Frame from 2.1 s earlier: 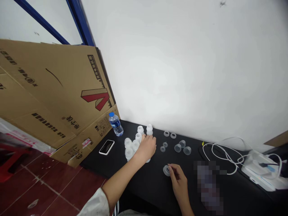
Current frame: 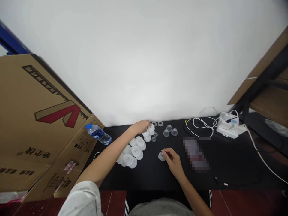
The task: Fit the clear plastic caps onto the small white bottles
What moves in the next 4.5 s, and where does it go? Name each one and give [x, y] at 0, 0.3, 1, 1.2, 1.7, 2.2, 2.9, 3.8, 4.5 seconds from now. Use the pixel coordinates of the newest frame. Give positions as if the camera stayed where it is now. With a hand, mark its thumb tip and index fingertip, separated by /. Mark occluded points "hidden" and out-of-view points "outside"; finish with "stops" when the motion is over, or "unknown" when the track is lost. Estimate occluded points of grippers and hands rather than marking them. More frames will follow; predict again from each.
small white bottle: [147, 135] [145, 137] [143, 135] [143, 130] [153, 160] [152, 161] [153, 166] stops
left hand: [144, 129]/[150, 129] [142, 132]/[148, 130] [142, 130]/[142, 131] [141, 127]/[143, 128] [149, 156]/[153, 154] [156, 167]/[147, 153] [155, 169]/[154, 158] [156, 169]/[154, 161] [155, 166]/[154, 163]
right hand: [163, 152]/[162, 153] [163, 152]/[161, 153] [163, 152]/[162, 153] [164, 151]/[162, 152] [163, 151]/[161, 150] [162, 151]/[161, 150] [163, 154]/[161, 154] [162, 154]/[165, 158] [163, 156]/[159, 153]

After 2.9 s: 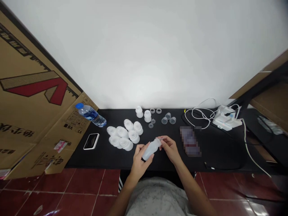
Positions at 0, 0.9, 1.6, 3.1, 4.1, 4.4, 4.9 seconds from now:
small white bottle: [150, 151] [151, 153] [150, 152] [148, 150] [149, 153] [150, 151] [147, 143]
clear nipple with screw collar: [158, 142] [160, 145] [159, 145] [155, 142] [152, 146] [154, 144] [147, 140]
clear plastic dome cap: [164, 121] [164, 121] [164, 121] [163, 134] [156, 142] [159, 142] [148, 139]
left hand: [152, 154]/[151, 144] [153, 154]/[151, 146] [152, 151]/[151, 148] [148, 149]/[147, 146] [153, 154]/[150, 145] [154, 155]/[150, 145] [152, 158]/[154, 159]
right hand: [161, 141]/[159, 140] [160, 140]/[162, 144] [161, 142]/[156, 139] [166, 132]/[167, 131] [155, 149]/[160, 138] [157, 147]/[161, 134] [149, 145]/[148, 138]

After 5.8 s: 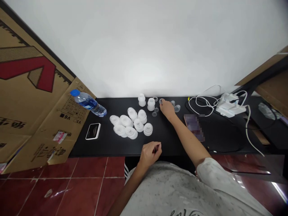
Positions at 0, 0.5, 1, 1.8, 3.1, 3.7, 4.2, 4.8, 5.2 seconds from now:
clear screw collar ring: [162, 101] [159, 125] [159, 125] [163, 131] [165, 133] [166, 134] [167, 135] stops
clear silicone nipple: [157, 110] [157, 110] [170, 112] [165, 130] [165, 132] [168, 133] [169, 134] stops
left hand: [159, 146]/[161, 145] [160, 145]/[163, 144] [162, 139]/[165, 130] [166, 134]/[161, 127] [168, 136]/[165, 131] [169, 138]/[167, 131] [170, 139]/[167, 132] [169, 139]/[166, 129] [171, 139]/[167, 136]
right hand: [160, 104]/[161, 104] [159, 111]/[158, 109] [169, 111]/[169, 110] [169, 132]/[166, 126] [168, 139]/[164, 128] [172, 140]/[166, 127] [171, 139]/[167, 128] [170, 133]/[168, 133] [171, 132]/[170, 136]

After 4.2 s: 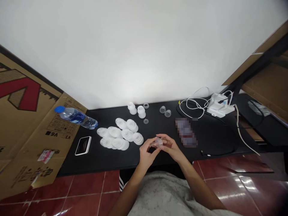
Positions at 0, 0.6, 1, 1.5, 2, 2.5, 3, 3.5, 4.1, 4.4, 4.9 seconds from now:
small white bottle: [141, 112] [141, 112] [141, 112] [141, 112] [147, 109] [166, 146] [160, 150] [161, 152] [160, 149] stops
clear screw collar ring: [158, 143] [157, 144] [159, 145] [155, 147] [158, 145] [152, 147] [148, 151] [149, 152] [148, 150] [149, 152] [149, 153]
clear silicone nipple: [159, 142] [158, 144] [159, 144] [155, 145] [159, 144] [147, 148] [145, 151] [145, 152] [143, 152] [145, 153] [145, 155]
left hand: [160, 147]/[157, 139] [160, 146]/[156, 136] [162, 147]/[158, 144] [156, 146]/[159, 143] [159, 148]/[157, 143] [152, 153]/[148, 146] [148, 151]/[146, 147] [151, 156]/[147, 150] [150, 156]/[146, 148] [151, 156]/[148, 147] [152, 157]/[148, 148]
right hand: [161, 147]/[157, 136] [160, 141]/[158, 141] [160, 139]/[161, 143] [157, 123]/[156, 125] [145, 114]/[148, 107] [165, 148]/[165, 141] [159, 157]/[159, 146] [159, 153]/[158, 147] [162, 149]/[160, 142] [161, 147]/[161, 146] [161, 143]/[161, 146]

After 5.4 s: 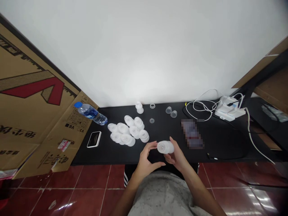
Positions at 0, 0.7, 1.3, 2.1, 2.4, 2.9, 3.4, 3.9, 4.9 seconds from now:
small white bottle: [167, 147] [154, 152] [156, 150] [154, 150] [154, 149] [154, 149] [165, 133] [149, 128] [149, 128]
clear plastic dome cap: [174, 114] [168, 122] [163, 131] [159, 135] [158, 136] [161, 137] [168, 128] [148, 126] [148, 126]
clear screw collar ring: [162, 147] [157, 140] [160, 139] [158, 140] [157, 140] [159, 140] [167, 129] [148, 127] [148, 127]
clear silicone nipple: [161, 147] [158, 135] [161, 135] [159, 136] [158, 137] [160, 137] [167, 128] [148, 126] [148, 126]
left hand: [163, 162]/[157, 144] [156, 151]/[157, 146] [159, 150]/[159, 145] [156, 149]/[158, 145] [158, 151]/[156, 145] [158, 151]/[155, 147] [156, 151]/[157, 148] [158, 153]/[159, 159] [158, 155]/[159, 161]
right hand: [167, 137]/[163, 151] [169, 120]/[170, 111] [165, 129]/[165, 127] [160, 137]/[160, 135] [159, 143]/[159, 133] [158, 146]/[156, 138] [162, 136]/[164, 130] [156, 130]/[152, 119] [153, 120]/[153, 121]

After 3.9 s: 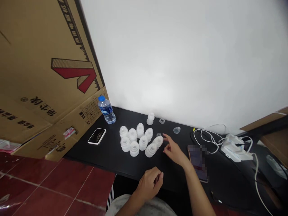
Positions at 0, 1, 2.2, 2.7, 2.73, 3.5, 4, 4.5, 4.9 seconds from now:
clear screw collar ring: [162, 121] [162, 121] [168, 138] [165, 139] [166, 139] [162, 168] [160, 166] [164, 170] [164, 170]
clear silicone nipple: [159, 135] [158, 134] [167, 140] [165, 140] [165, 140] [163, 168] [162, 166] [164, 170] [164, 170]
left hand: [161, 174]/[160, 181] [160, 176]/[160, 183] [162, 176]/[162, 183] [161, 175]/[162, 183] [161, 175]/[162, 183] [165, 172]/[162, 163] [164, 170]/[160, 162] [166, 175]/[163, 167] [166, 174]/[162, 167]
right hand: [163, 147]/[161, 134] [160, 135]/[160, 136] [167, 140]/[168, 142] [167, 140]/[166, 139] [167, 139]/[166, 140] [167, 165]/[167, 168] [169, 160]/[165, 160] [168, 167]/[167, 171] [172, 169]/[169, 167]

